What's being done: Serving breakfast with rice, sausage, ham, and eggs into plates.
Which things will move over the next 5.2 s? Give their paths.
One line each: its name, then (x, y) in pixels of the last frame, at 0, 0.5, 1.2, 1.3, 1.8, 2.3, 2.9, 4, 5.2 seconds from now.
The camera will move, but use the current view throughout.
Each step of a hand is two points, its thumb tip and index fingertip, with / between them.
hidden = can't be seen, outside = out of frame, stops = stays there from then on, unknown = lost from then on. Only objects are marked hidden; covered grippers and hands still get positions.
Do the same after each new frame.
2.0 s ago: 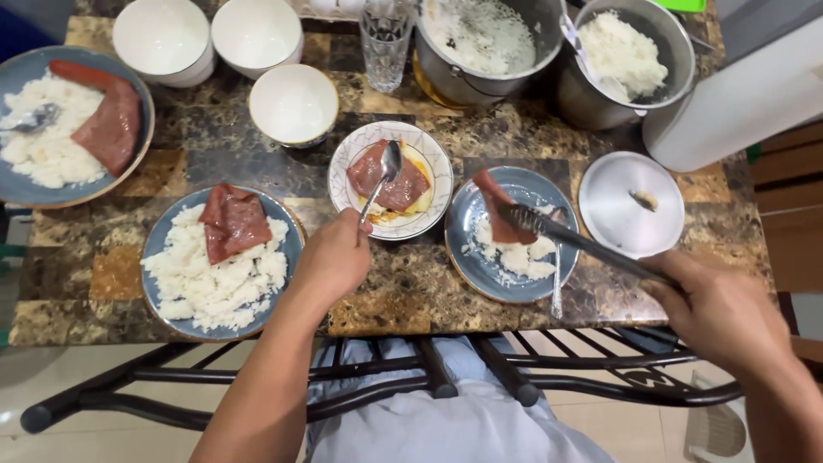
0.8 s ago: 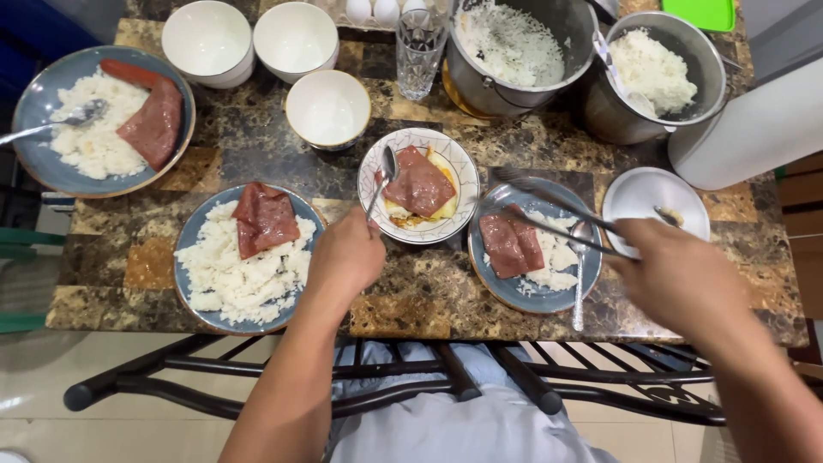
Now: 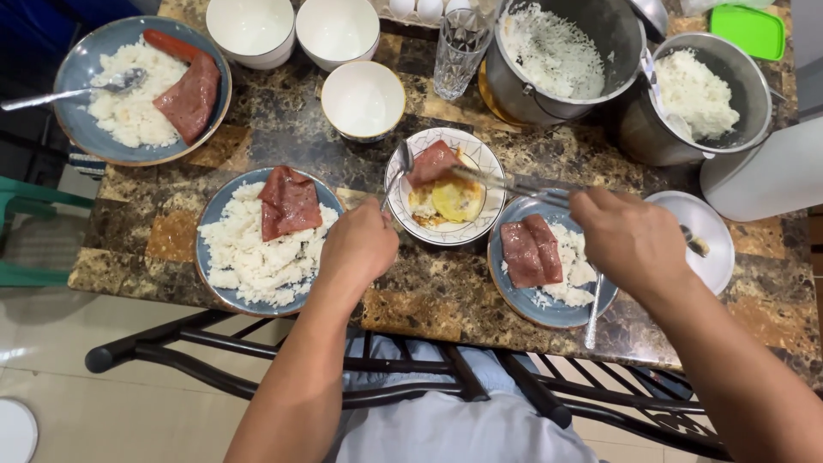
metal tongs: (521, 186) (526, 210) (535, 181) (526, 172) (525, 173) (537, 181) (550, 184) (539, 164) (378, 206)
metal spoon: (392, 183) (395, 161) (407, 181) (405, 180) (409, 182) (407, 182) (407, 181) (370, 146) (240, 117)
flat ham slice: (432, 165) (431, 183) (429, 193) stops
fried egg with orange yolk: (449, 199) (449, 199) (449, 199) (449, 199) (449, 199) (460, 178) (463, 176) (450, 147) (276, 235)
left hand: (383, 215)/(374, 217) (381, 204)/(380, 207) (391, 215)/(383, 217) (391, 214)/(383, 216) (390, 217)/(384, 217) (390, 216)/(384, 215) (390, 214)/(382, 217) (363, 195)/(357, 203) (253, 170)/(266, 172)
right hand: (591, 217)/(576, 205) (590, 232)/(571, 219) (573, 207)/(583, 194) (566, 198)/(579, 188) (559, 187)/(577, 186) (582, 197)/(586, 182) (589, 206)/(594, 199) (594, 185)/(593, 178) (415, 216)/(419, 204)

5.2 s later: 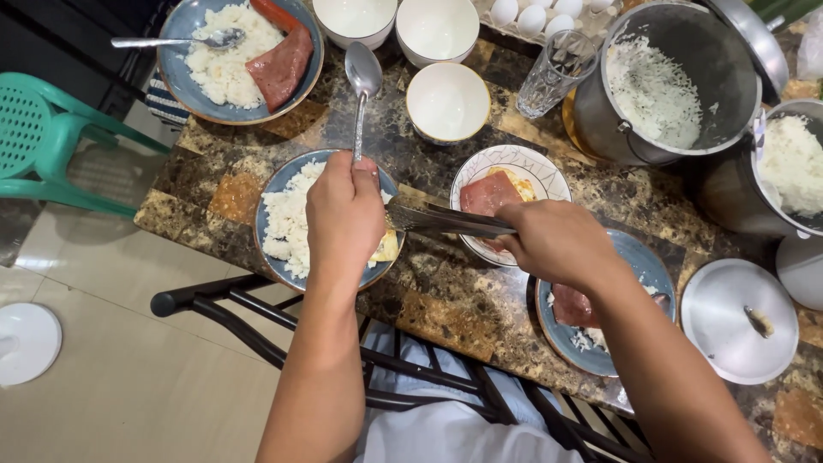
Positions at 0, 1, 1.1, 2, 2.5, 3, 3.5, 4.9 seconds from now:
metal tongs: (463, 223) (588, 204) (599, 211) (626, 242) (629, 238) (614, 227) (608, 231) (614, 234)
metal spoon: (360, 109) (442, 154) (457, 177) (482, 212) (485, 214) stops
fried egg with broken yellow yolk: (521, 188) (521, 188) (521, 188) (521, 188) (521, 188) (521, 188) (521, 188) (556, 204)
left hand: (359, 164)/(367, 167) (421, 204)/(421, 210) (436, 216)/(432, 224) (449, 250)/(450, 237) (449, 254)/(449, 243) stops
right hand: (500, 243)/(505, 230) (631, 243)/(637, 214) (642, 248)/(650, 222) (680, 282)/(683, 261) (676, 274)/(678, 255) (664, 257)/(675, 260) (656, 252)/(677, 265) (644, 249)/(642, 263)

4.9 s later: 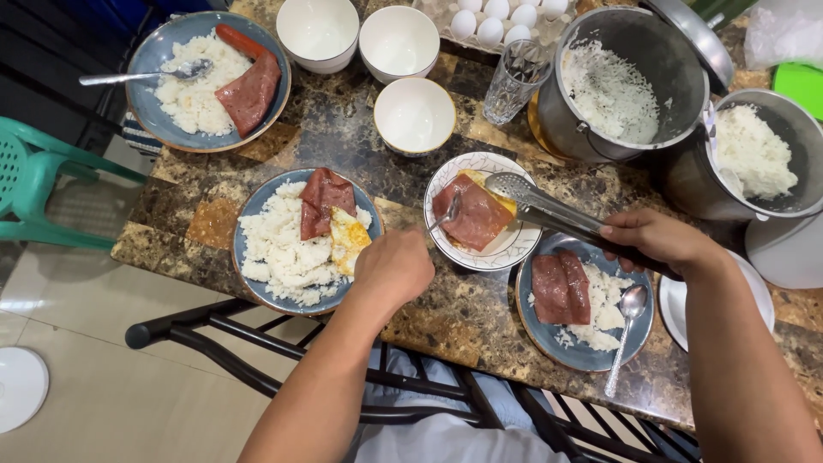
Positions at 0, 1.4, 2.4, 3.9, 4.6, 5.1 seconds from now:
metal tongs: (576, 223) (575, 219) (580, 214) (568, 199) (384, 116) (225, 87)
fried egg with broken yellow yolk: (498, 193) (493, 201) (500, 196) (482, 177) (265, 106) (124, 91)
left hand: (411, 257)/(414, 248) (410, 263)/(413, 261) (427, 260)/(421, 238) (414, 242)/(388, 228) (217, 214)/(193, 205) (224, 229)/(199, 218)
right hand: (605, 234)/(605, 248) (620, 250)/(615, 250) (627, 250)/(623, 254) (618, 236)/(610, 245) (425, 138)/(422, 142) (269, 98)/(282, 108)

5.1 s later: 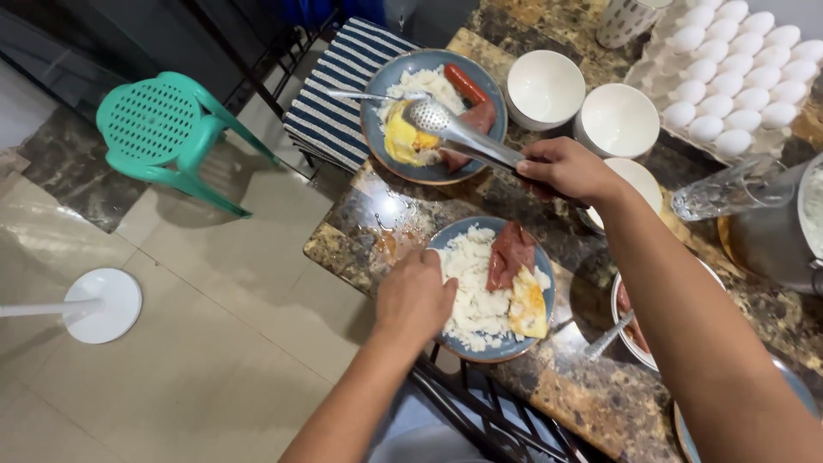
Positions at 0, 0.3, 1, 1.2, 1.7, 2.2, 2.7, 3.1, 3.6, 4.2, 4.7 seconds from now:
metal tongs: (478, 144) (488, 147) (494, 144) (517, 148) (537, 152) (701, 262) (812, 429) (821, 422) (771, 393) (706, 324) (678, 309)
fried egg with broken yellow yolk: (410, 134) (407, 147) (422, 147) (442, 153) stops
left hand: (454, 284)/(429, 263) (449, 283)/(430, 267) (451, 285)/(431, 268) (451, 286)/(432, 268) (456, 287)/(438, 271) (495, 309)/(474, 286) (625, 390)/(602, 351) (663, 409)/(630, 362) (712, 399)/(671, 351) (643, 338)/(607, 309) (627, 319)/(589, 286)
right hand: (520, 166)/(524, 177) (532, 164)/(527, 166) (540, 157)/(539, 160) (563, 159)/(562, 161) (580, 178)/(586, 171) (748, 337)/(760, 300) outside outside outside (773, 383)/(791, 340) (755, 366)/(772, 313)

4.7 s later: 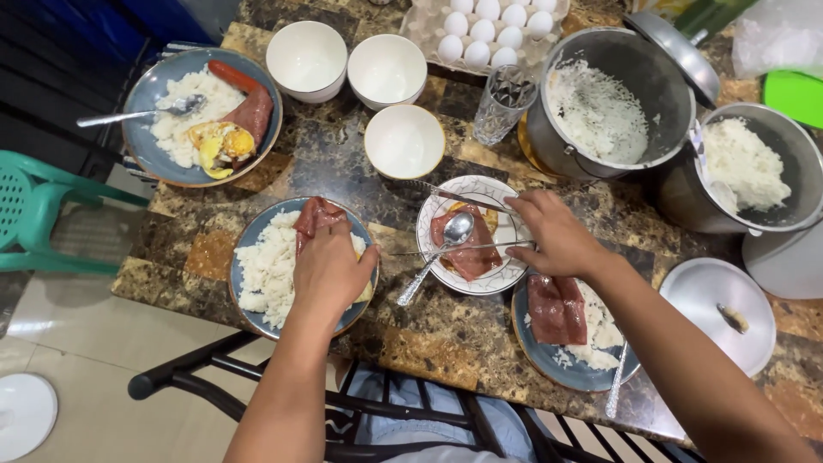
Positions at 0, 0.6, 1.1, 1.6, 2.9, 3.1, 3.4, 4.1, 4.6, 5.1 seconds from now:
yellow-rimmed white bowl with blue pattern: (404, 143) (402, 151) (405, 150) (435, 125) outside outside outside outside outside outside
left hand: (376, 249)/(341, 230) (367, 238)/(340, 215) (395, 252)/(372, 226) (412, 280)/(407, 244) outside outside outside outside outside outside
right hand: (511, 251)/(508, 198) (432, 147)/(446, 144) (434, 153)/(440, 151) (466, 132)/(476, 126) outside outside outside outside outside outside

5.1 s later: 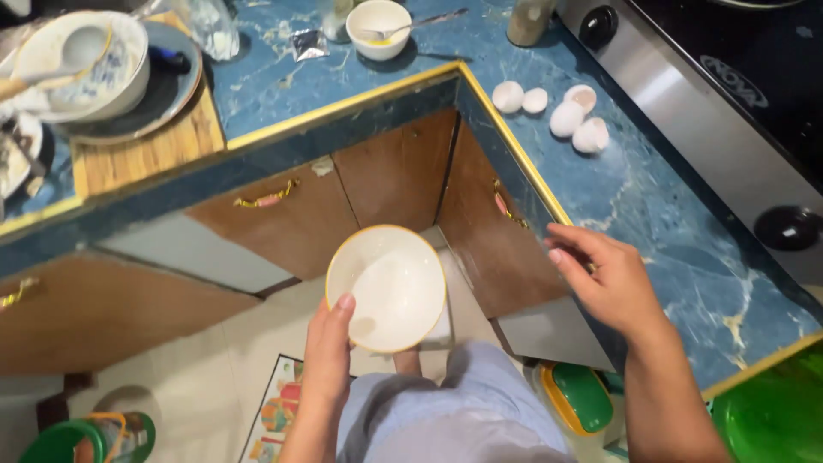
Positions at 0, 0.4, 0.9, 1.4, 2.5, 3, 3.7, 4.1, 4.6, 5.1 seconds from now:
yellow-rimmed white bowl with blue pattern: (386, 288) (358, 258) (219, 249) (124, 239) (438, 202) (492, 184) (476, 183) (439, 175) (422, 176) (414, 189)
gray ladle with wooden handle: (39, 77) (39, 77) (39, 77) (153, 65) outside outside outside outside outside (547, 35)
glass pot lid: hidden hidden hidden hidden outside outside outside outside (574, 1) (536, 87)
left hand: (347, 302)/(359, 289) (319, 263)/(339, 251) (178, 265)/(206, 252) (75, 256)/(114, 245) (395, 192)/(418, 189) (460, 169)/(471, 181) (449, 167)/(463, 183) (408, 159)/(424, 165) (389, 164)/(406, 168) (382, 179)/(394, 178)
right hand: (555, 255)/(552, 227) (489, 232)/(486, 213) (262, 133)/(266, 122) (123, 70)/(117, 86) (702, 238)/(664, 181) (764, 178)/(784, 179) (822, 185)/outside outside (566, 59)/(590, 45) (531, 111)/(543, 104)

